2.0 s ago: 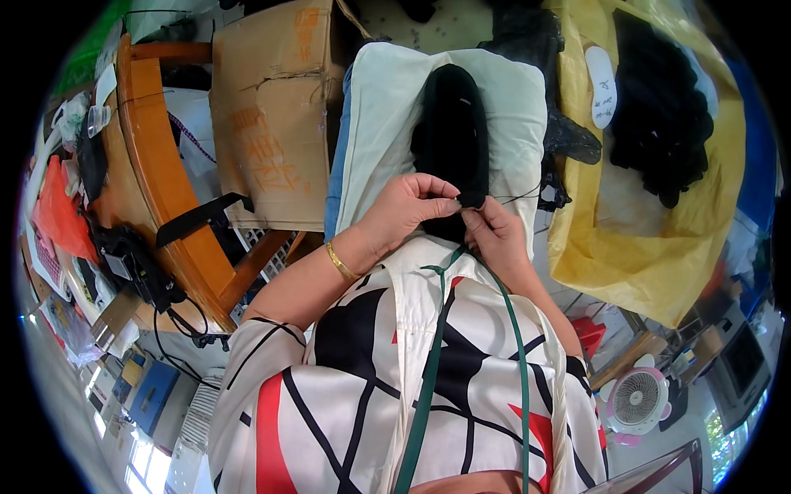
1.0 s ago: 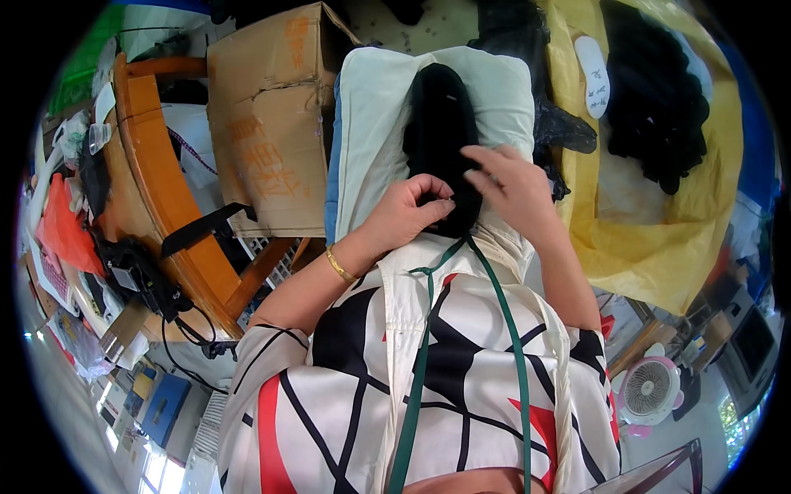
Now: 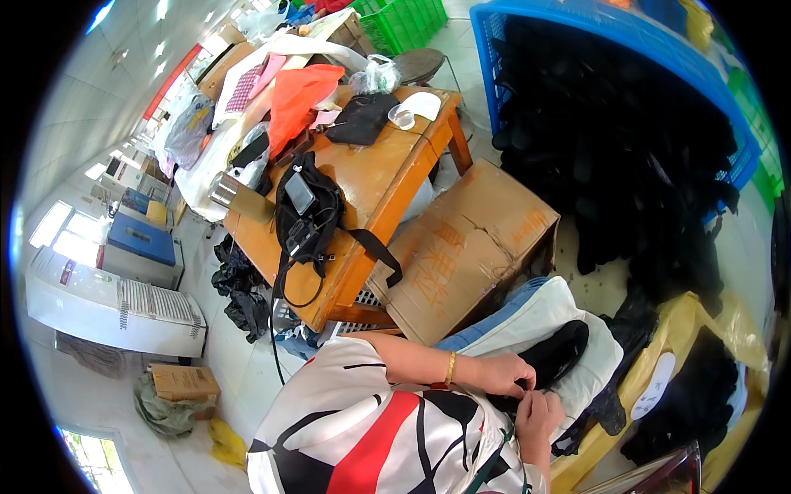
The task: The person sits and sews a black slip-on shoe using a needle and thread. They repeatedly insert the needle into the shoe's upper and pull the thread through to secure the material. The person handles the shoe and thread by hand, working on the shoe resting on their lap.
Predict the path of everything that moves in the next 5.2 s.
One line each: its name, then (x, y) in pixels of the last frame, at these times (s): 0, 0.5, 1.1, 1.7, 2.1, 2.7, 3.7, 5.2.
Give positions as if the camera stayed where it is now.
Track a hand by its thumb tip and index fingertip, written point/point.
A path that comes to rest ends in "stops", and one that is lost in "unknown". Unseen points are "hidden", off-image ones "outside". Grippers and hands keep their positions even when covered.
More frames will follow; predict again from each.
needle with black thread: hidden hidden (554, 448) (563, 411) (564, 410) (566, 409) (571, 406) (574, 388)
left hand: (518, 398)/(526, 391) (506, 400)/(513, 395) (506, 394)/(514, 390) (503, 395)/(512, 391) (504, 395)/(513, 392) (501, 394)/(509, 390) (502, 389)/(514, 387) (509, 390)/(515, 382)
right hand: (531, 394)/(531, 399) (635, 421)/(625, 425) outside (525, 404)/(526, 397) (525, 403)/(525, 397) (522, 394)/(522, 390) (530, 369)/(530, 370) (525, 404)/(524, 399)

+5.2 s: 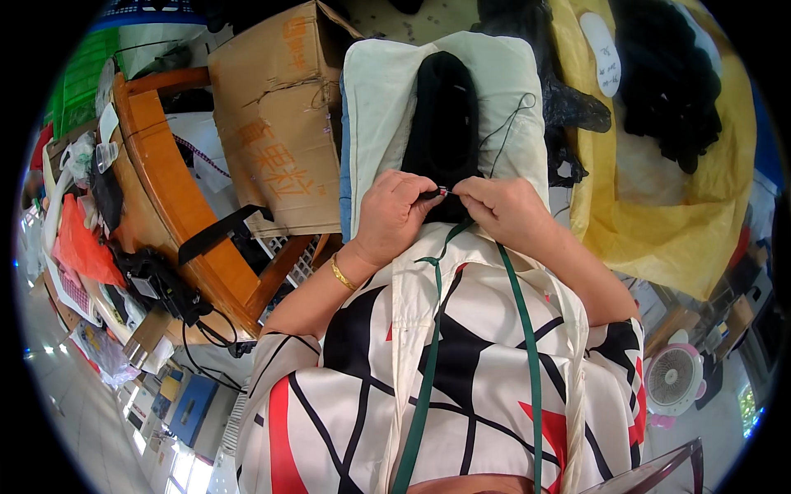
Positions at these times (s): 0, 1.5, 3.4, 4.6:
black slip-on shoe: (444, 130) (442, 124) (438, 133) (394, 147)
needle with black thread: (507, 131) (503, 125) hidden (493, 76)
left hand: (437, 198)/(431, 189) (428, 211)/(435, 191) (426, 209)/(398, 204) (372, 121)/(356, 123)
right hand: (468, 199)/(463, 193) (446, 183)/(447, 180) unknown

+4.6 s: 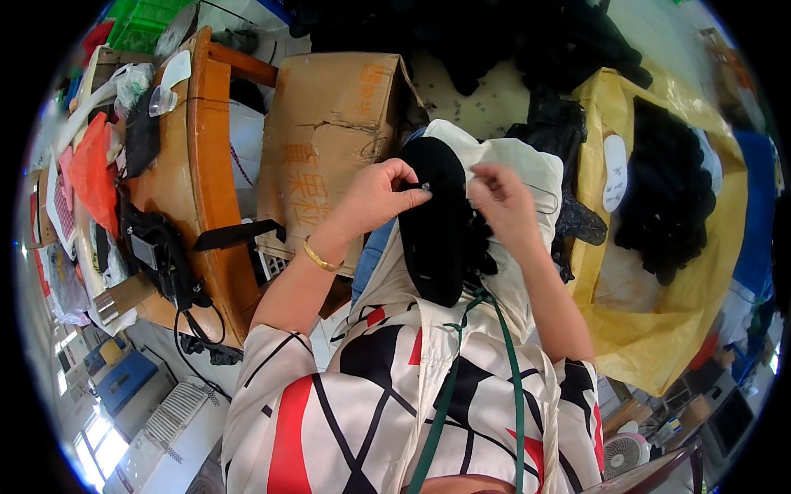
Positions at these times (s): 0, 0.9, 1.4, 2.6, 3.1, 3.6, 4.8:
needle with black thread: (531, 189) (525, 191) (527, 190) (481, 219) (512, 249) (514, 246) (502, 244)
left hand: (426, 194)/(410, 190) (432, 192)/(420, 186) (426, 196)/(426, 178) (431, 197)/(428, 180) (454, 195)/(424, 177) (430, 181)/(411, 178) (420, 175)/(415, 184)
right hand: (475, 187)/(479, 172) (445, 204)/(458, 200) (476, 212)/(489, 217) (478, 240)/(471, 247) (536, 272)/(536, 261) (445, 205)/(443, 208) (433, 199)/(439, 198)

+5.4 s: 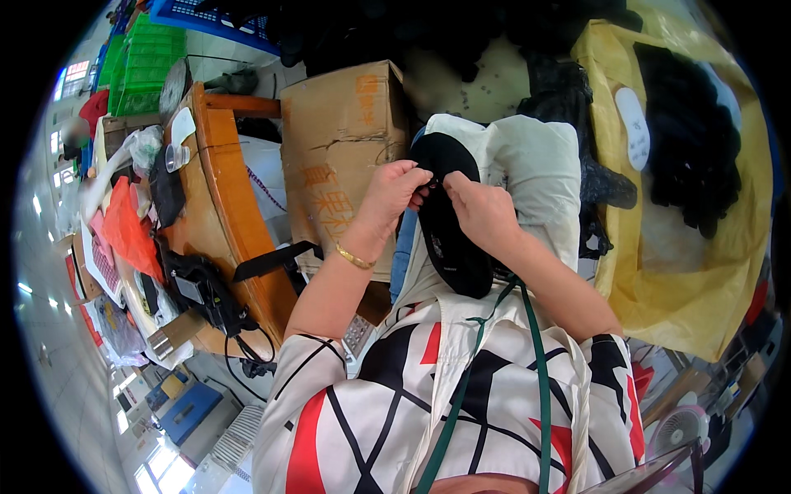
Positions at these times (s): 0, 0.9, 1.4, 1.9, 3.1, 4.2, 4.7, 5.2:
black slip-on shoe: (446, 222) (452, 231) (453, 232) (455, 219) (460, 226) (470, 265) (480, 262) (477, 266)
needle with black thread: (529, 225) hidden hidden (538, 158) (475, 132) (557, 225) (550, 250) (511, 237)
left hand: (428, 172)/(427, 178) (433, 175)/(433, 181) (433, 174)/(435, 180) (436, 172)/(433, 180) (444, 193)/(439, 159) (481, 223)/(500, 211) (506, 235)/(492, 239) (488, 225)/(484, 234)
right hand: (453, 191)/(452, 187) (435, 156)/(441, 154) (440, 159)/(443, 160) (634, 146)/(635, 147) (478, 125)/(466, 135) (543, 210)/(540, 209) (545, 268)/(554, 266) (531, 246)/(530, 241)

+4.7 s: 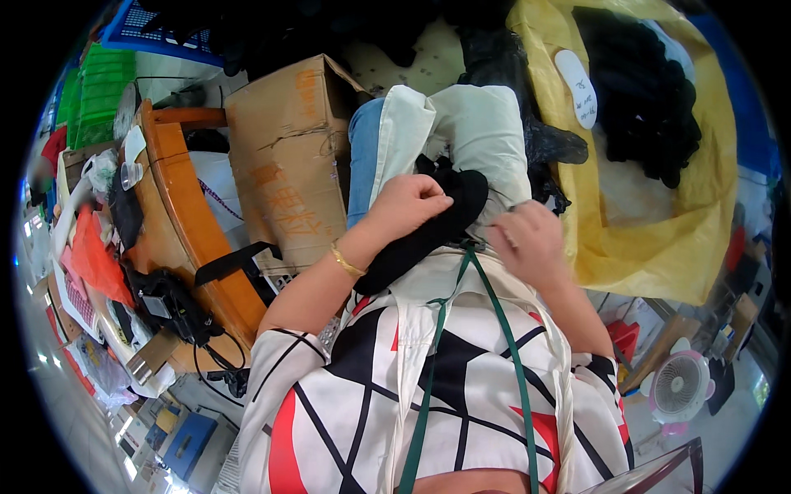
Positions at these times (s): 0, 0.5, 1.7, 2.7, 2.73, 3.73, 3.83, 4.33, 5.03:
black slip-on shoe: (430, 230) (427, 234) (428, 228) (429, 228) (428, 228) (423, 238) (422, 242) (446, 224) (440, 224)
needle with black thread: (497, 204) (455, 199) (526, 190) (500, 190) (497, 190) (438, 194) (505, 187) (546, 181) (544, 181)
left hand: (451, 199)/(439, 206) (432, 191)/(429, 200) (427, 194)/(425, 195) (436, 187)/(430, 184) (435, 185)/(428, 183) (430, 194)/(430, 197) (434, 198)/(435, 201) (442, 210)/(437, 208) (446, 198)/(439, 197)
right hand: (495, 223)/(504, 220) (478, 205)/(476, 200) (627, 189)/(621, 195) (528, 192)/(528, 180) (516, 195)/(517, 185) (452, 197)/(451, 194) (446, 197)/(444, 195) (642, 169)/(638, 175) (696, 174)/(689, 157)

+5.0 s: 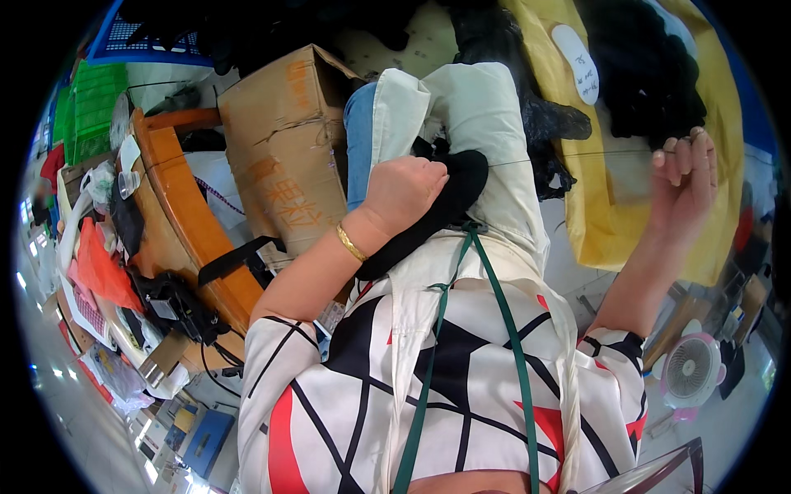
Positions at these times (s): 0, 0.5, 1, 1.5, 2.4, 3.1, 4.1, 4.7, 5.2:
black slip-on shoe: (439, 207) (437, 213) (427, 213) (427, 213) (425, 216) (436, 209) (437, 178) (439, 165) hidden
needle with black thread: (544, 158) (507, 136) (473, 119) (470, 115) (470, 115) (470, 115) (470, 115) (470, 115) (494, 130)
small metal scissors: (467, 226) (467, 226) (467, 226) (466, 226) (451, 175) (499, 186) (504, 225) stops
left hand: (443, 181)/(436, 180) (442, 177)/(438, 175) (433, 165)/(433, 169) (435, 165)/(436, 165) (434, 167)/(435, 170) (443, 175)/(439, 166) (435, 216)/(435, 205) (434, 186)/(438, 176) (429, 155)/(428, 137)
right hand: (704, 147)/(695, 128) (673, 110)/(668, 104) (485, 184)/(489, 176) (478, 239)/(484, 224) (457, 184)/(474, 182) (490, 218)/(494, 203) (484, 179)/(500, 184) (507, 155)/(504, 165) (590, 148)/(575, 150)

